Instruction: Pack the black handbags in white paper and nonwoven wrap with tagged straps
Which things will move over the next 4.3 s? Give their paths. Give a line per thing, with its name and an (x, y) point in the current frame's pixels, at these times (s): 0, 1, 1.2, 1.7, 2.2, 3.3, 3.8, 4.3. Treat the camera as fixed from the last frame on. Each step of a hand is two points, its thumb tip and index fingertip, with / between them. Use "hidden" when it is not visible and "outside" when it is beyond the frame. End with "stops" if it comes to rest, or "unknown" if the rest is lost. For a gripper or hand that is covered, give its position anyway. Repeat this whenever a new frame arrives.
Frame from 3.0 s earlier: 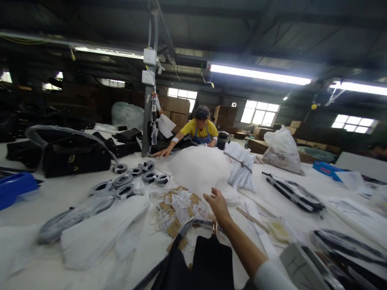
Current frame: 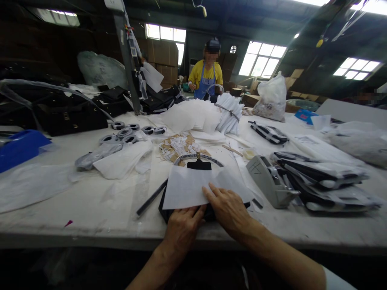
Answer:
black handbag with gold clasp: (204, 208) (201, 210) (200, 216) (200, 214) (201, 214) (204, 215) (204, 214) (202, 207)
left hand: (200, 216)/(206, 204) (190, 212)/(195, 210) (186, 214)/(194, 212) (186, 218)/(192, 216) (200, 203)/(202, 204) (203, 206)/(208, 204) (202, 207)/(207, 205) (204, 201)/(203, 202)
right hand: (214, 199)/(202, 190) (212, 209)/(201, 200) (211, 212)/(201, 200) (205, 223)/(202, 198) (209, 215)/(203, 198) (210, 199)/(206, 201) (211, 200)/(208, 203) (205, 204)/(203, 201)

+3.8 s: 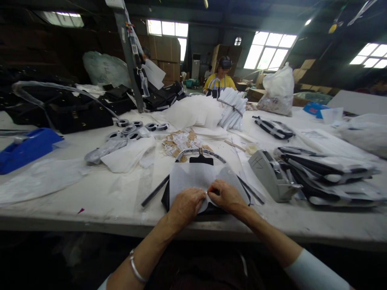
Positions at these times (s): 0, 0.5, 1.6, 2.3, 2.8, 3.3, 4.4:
black handbag with gold clasp: (206, 206) (203, 200) (205, 198) (204, 199) (204, 198) (205, 197) (205, 195)
thin white wrapping sheet: (204, 180) (203, 179) (205, 191) (204, 193) stops
left hand: (202, 199)/(208, 197) (205, 193)/(204, 194) (198, 184)/(196, 179) (200, 182)/(191, 174) unknown
right hand: (211, 192)/(209, 195) (206, 196)/(204, 193) (204, 179)/(203, 176) stops

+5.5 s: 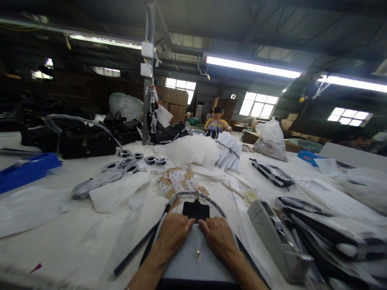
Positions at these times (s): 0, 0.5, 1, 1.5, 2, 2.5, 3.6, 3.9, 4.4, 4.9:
black handbag with gold clasp: (197, 258) (198, 256) (199, 257) (198, 264) (197, 266) (200, 265) (199, 260) (198, 263) (197, 257) (195, 259)
thin white wrapping sheet: (197, 254) (197, 252) (198, 252) (196, 259) (203, 264) stops
left hand: (192, 221)/(189, 226) (194, 221)/(188, 231) (194, 221)/(191, 227) (179, 219)/(182, 215) (191, 229)/(200, 237) (201, 262)/(204, 252) outside/(208, 264) outside/(207, 263) outside/(202, 269) outside/(202, 269)
right hand: (201, 220)/(206, 231) (202, 219)/(207, 212) (207, 221)/(211, 201) (213, 234)/(206, 226) (215, 240)/(202, 237) (216, 237)/(203, 238) (204, 240)/(200, 240) (202, 248)/(198, 251) (200, 260)/(193, 262) (199, 258)/(197, 264)

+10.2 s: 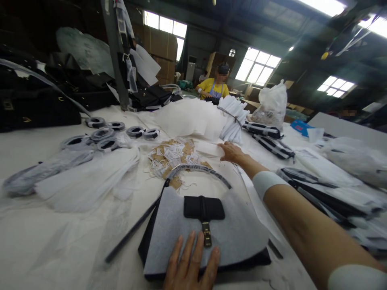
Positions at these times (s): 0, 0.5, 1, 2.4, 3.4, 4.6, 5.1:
black handbag with gold clasp: (206, 232) (206, 241) (204, 238) (204, 238) (205, 239) (203, 240) (201, 241)
folded white foam pad: (210, 149) (194, 199) (196, 236) (209, 244) (205, 242) (207, 231) (202, 236)
left hand: (212, 265)/(217, 248) (204, 269)/(218, 249) (201, 269)/(215, 252) (204, 249)/(207, 227) (197, 266)/(211, 244) (193, 254)/(210, 238) (196, 254)/(208, 233)
right hand: (221, 161)/(218, 147) (222, 218)/(209, 190) (227, 256)/(210, 230) (217, 271)/(208, 235) (224, 260)/(208, 239) (215, 247)/(208, 228) (213, 247)/(207, 241)

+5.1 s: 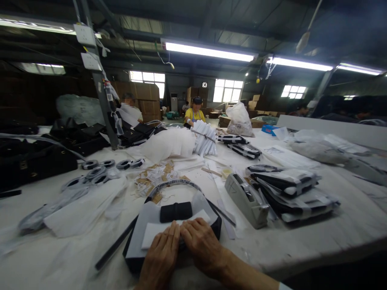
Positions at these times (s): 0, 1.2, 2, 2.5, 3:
black handbag with gold clasp: (174, 234) (180, 219) (186, 220) (184, 227) (176, 227)
left hand: (170, 243)/(180, 227) (174, 221)/(176, 210) (177, 207)/(176, 193) (183, 240)/(182, 221) (177, 242)/(181, 229)
right hand: (185, 238)/(180, 233) (193, 168)/(190, 168) (220, 163)/(222, 161) (223, 162)/(225, 161) (217, 159)/(220, 160)

